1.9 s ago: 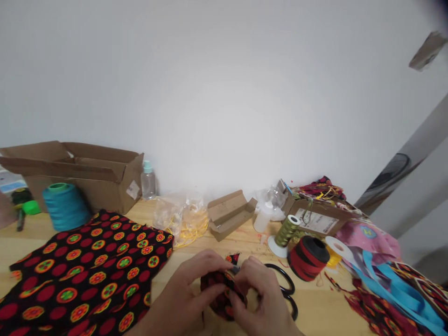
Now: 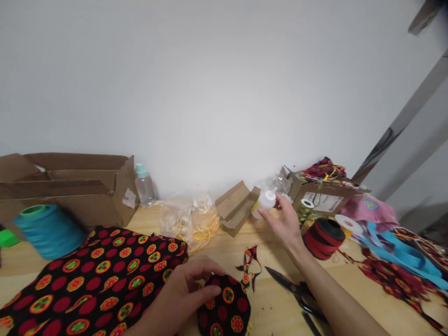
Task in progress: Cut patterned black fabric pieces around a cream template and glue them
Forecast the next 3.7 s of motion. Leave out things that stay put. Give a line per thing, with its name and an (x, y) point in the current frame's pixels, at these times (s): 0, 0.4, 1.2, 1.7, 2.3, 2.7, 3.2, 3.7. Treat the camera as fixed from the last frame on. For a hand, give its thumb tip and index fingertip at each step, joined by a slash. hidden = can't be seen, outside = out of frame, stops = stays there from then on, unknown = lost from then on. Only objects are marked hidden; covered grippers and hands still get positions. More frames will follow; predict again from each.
white glue bottle with yellow label: (264, 205) (262, 222) (269, 216) (288, 198) (258, 225) (268, 247) (266, 252) (270, 245)
right hand: (262, 209)/(269, 196) (264, 213)/(258, 202) (265, 226)/(275, 209) (307, 195)/(299, 192) (264, 227)/(262, 225) (248, 260)/(265, 237) (245, 269)/(258, 243) (253, 255)/(271, 227)

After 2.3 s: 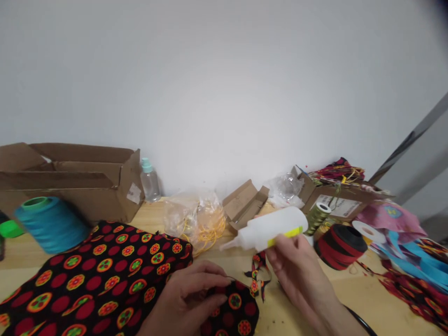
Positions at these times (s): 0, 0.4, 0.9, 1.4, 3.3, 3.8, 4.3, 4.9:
round patterned black fabric piece: (231, 311) (232, 312) (231, 314) (231, 313) (226, 309) (226, 305) (225, 300) (216, 302)
white glue bottle with yellow label: (273, 230) (287, 258) (286, 263) (290, 255) hidden hidden (314, 256) (262, 254)
left hand: (222, 297)/(233, 288) (222, 297)/(235, 287) (223, 295)/(232, 294) (222, 296)/(232, 279) (222, 290)/(225, 263) (220, 287)/(225, 262) (218, 283)/(223, 258) (219, 269)/(216, 271)
right hand: (280, 232)/(277, 230) (264, 271)/(282, 244) (261, 282)/(275, 251) (271, 265)/(288, 233) unknown

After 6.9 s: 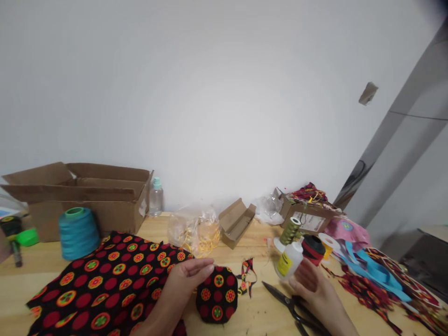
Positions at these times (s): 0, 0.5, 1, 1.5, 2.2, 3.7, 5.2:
round patterned black fabric piece: (217, 294) (218, 290) (220, 292) (220, 289) (222, 290) (223, 288) (220, 269)
left hand: (215, 268)/(214, 262) (211, 258)/(216, 258) (222, 273)/(222, 274) (215, 259)/(222, 276) (217, 262)/(221, 275) (217, 260)/(211, 290) (218, 265)/(218, 258)
right hand: (298, 276)/(302, 261) (223, 268)/(223, 277) (228, 274)/(228, 284) (230, 273)/(231, 283) (231, 272)/(233, 283) (233, 266)/(230, 280) (265, 271)/(260, 271)

